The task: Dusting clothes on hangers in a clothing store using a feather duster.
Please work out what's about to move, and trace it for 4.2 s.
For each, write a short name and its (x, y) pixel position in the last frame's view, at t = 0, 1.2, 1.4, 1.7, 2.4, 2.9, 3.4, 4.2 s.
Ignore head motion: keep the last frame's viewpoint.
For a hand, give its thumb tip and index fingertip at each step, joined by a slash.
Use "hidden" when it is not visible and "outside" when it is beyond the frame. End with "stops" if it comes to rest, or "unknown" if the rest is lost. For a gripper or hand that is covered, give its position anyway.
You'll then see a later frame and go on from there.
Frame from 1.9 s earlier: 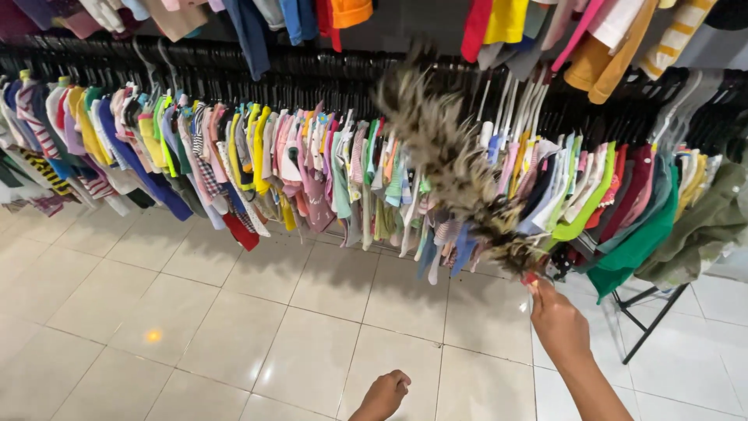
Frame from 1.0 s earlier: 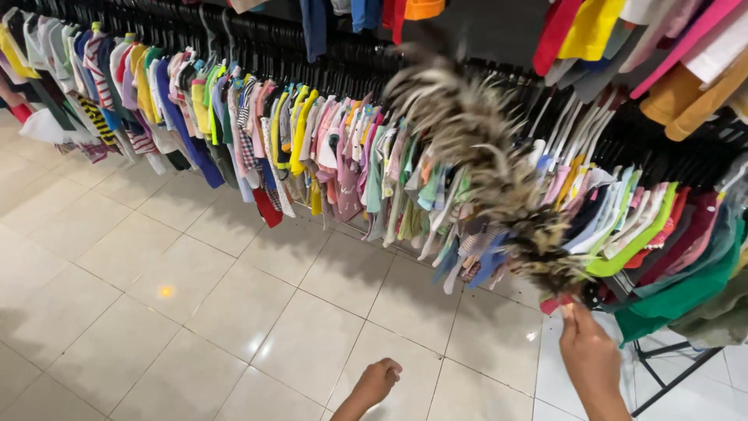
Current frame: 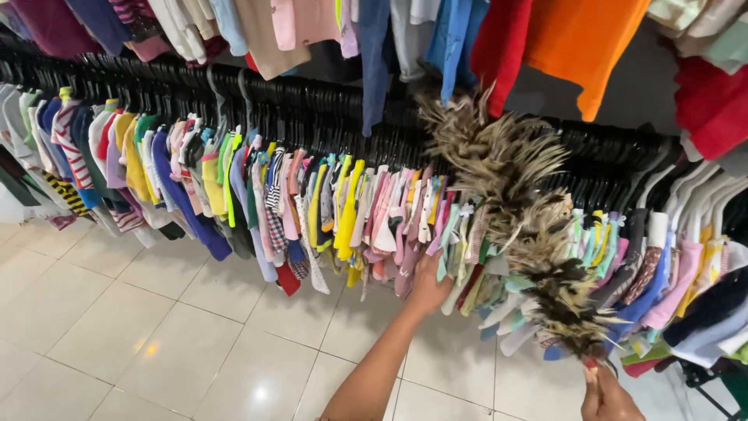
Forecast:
brown feather duster: (524, 222) (673, 308) (564, 289) (548, 277) (508, 245) (459, 225) (412, 233) (505, 191)
left hand: (447, 278)/(442, 249) (433, 286)/(426, 255) (430, 285)/(422, 254) (429, 284)/(425, 255) (417, 326)/(418, 298) (396, 329)/(395, 307) (381, 343)/(380, 322) (393, 318)/(398, 303)
right hand: (591, 375)/(591, 366) outside outside unknown

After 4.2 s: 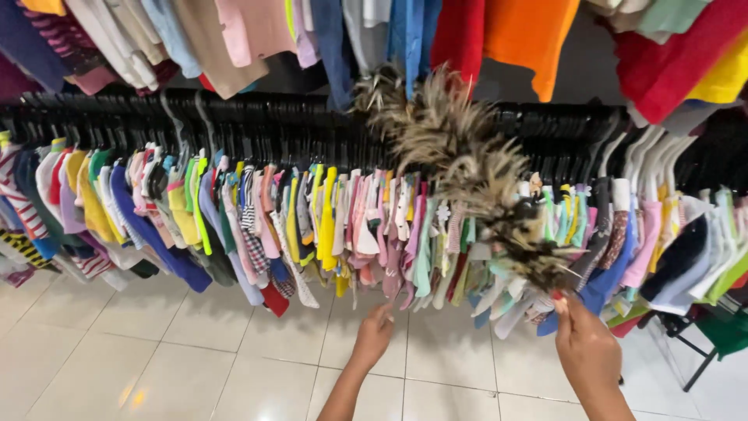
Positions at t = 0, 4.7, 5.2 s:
brown feather duster: (477, 181) (505, 263) (519, 251)
left hand: (389, 323)/(392, 307) (378, 227)/(372, 209) (382, 225)/(375, 209)
right hand: (562, 310)/(567, 301) outside outside/(498, 415)

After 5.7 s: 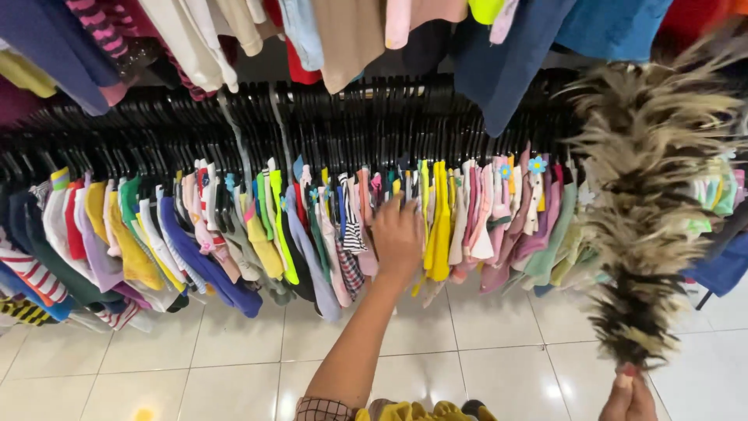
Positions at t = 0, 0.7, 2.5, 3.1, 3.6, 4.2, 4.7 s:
brown feather duster: (645, 210) (524, 187) (518, 194) (726, 177) (537, 178) (453, 198) (418, 185)
left hand: (420, 216)/(412, 201) (389, 226)/(387, 204) (363, 236)/(365, 215) (364, 258)/(346, 234) (388, 293)/(374, 266) (395, 344)/(384, 322) (383, 353)/(377, 333)
right hand: (620, 376)/(619, 372) (560, 348)/(566, 339) (589, 355)/(596, 344) (709, 309)/(709, 310) (625, 307)/(632, 296) (557, 311)/(558, 298) (518, 300)/(516, 286)

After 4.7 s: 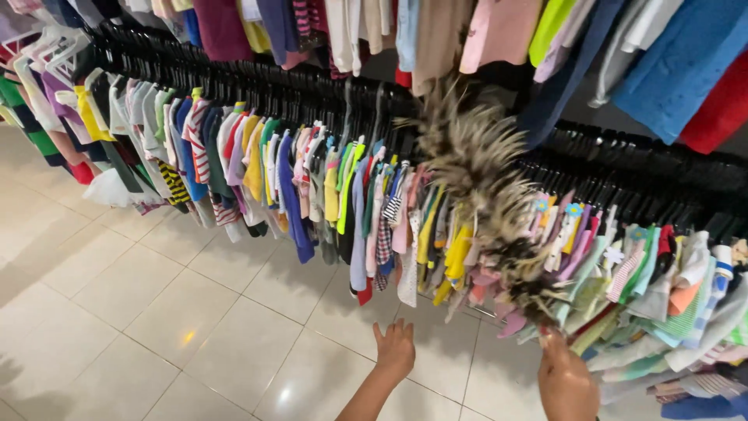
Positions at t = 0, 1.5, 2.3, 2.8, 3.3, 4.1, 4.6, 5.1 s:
brown feather duster: (493, 208) (431, 187) (473, 210) (462, 241) (482, 253) (509, 235) (441, 198) (380, 174)
left hand: (405, 346)/(406, 326) (331, 354)/(333, 342) (333, 356)/(335, 344) (339, 359)/(342, 348) (342, 361)/(345, 350) (372, 357)/(377, 344) (367, 294)/(366, 277) (350, 322)/(354, 309)
right hand: (552, 352)/(556, 337) (462, 317)/(470, 300) (493, 356)/(504, 349) (506, 397)/(509, 381) (529, 413)/(532, 402) (523, 394)/(528, 387) (507, 338)/(507, 324) (453, 286)/(454, 272)

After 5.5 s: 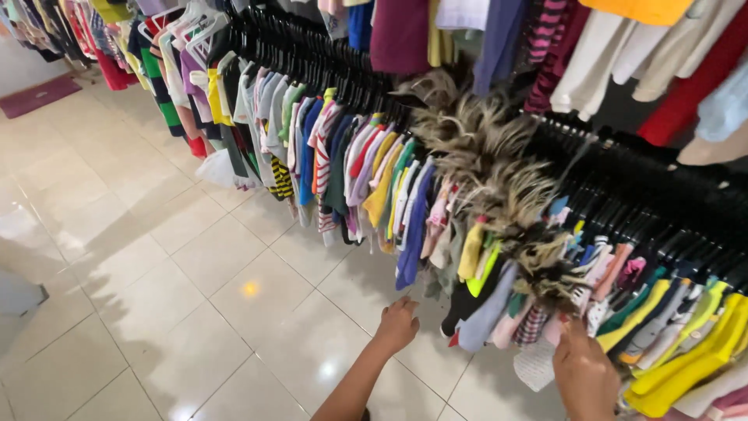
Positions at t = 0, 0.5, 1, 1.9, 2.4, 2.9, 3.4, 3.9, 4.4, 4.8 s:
brown feather duster: (500, 193) (510, 195) (495, 208) (453, 221) (451, 240) (530, 223) (461, 195) (526, 246) outside outside
left hand: (413, 322)/(414, 305) (399, 259)/(402, 241) (432, 217)/(421, 193) (453, 269)/(454, 254) (428, 267)/(428, 237) (432, 211)/(417, 176) (428, 223)/(423, 190) (421, 243)/(405, 214) (428, 307)/(422, 283) (416, 332)/(412, 311)
right hand: (565, 340)/(567, 323) (535, 329)/(535, 312) (535, 360)/(537, 340) (534, 351)/(522, 354) (521, 388)/(523, 371) (577, 373)/(574, 353) (525, 343)/(530, 331) (574, 419)/(580, 414) outside outside

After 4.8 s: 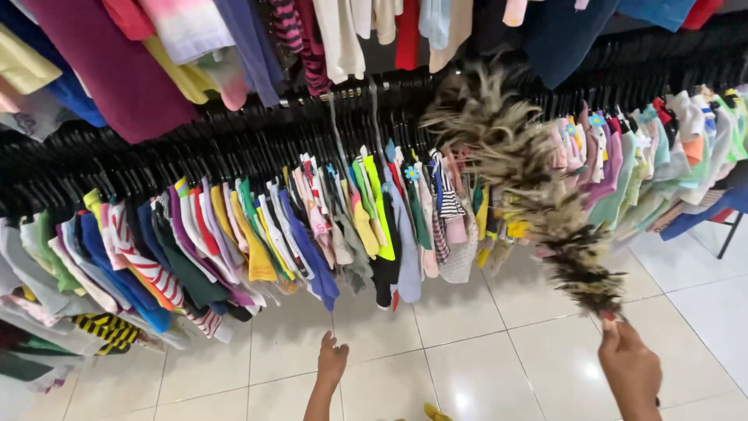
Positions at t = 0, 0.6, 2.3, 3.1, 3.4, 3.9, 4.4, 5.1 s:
brown feather duster: (538, 193) (620, 200) (595, 225) (523, 219) (485, 243) (483, 239) (425, 213) (319, 221)
left hand: (345, 347)/(329, 333) (426, 406)/(419, 392) (435, 206)/(437, 195) (429, 321)/(424, 299) (428, 375)/(421, 355) (415, 419)/(406, 401) outside/(370, 419) outside
right hand: (613, 324)/(615, 326) (677, 337)/(669, 346) (606, 380)/(603, 371) (615, 380)/(617, 391) (585, 383)/(583, 384) (564, 378)/(567, 375) (509, 333)/(512, 332) (417, 322)/(414, 304)

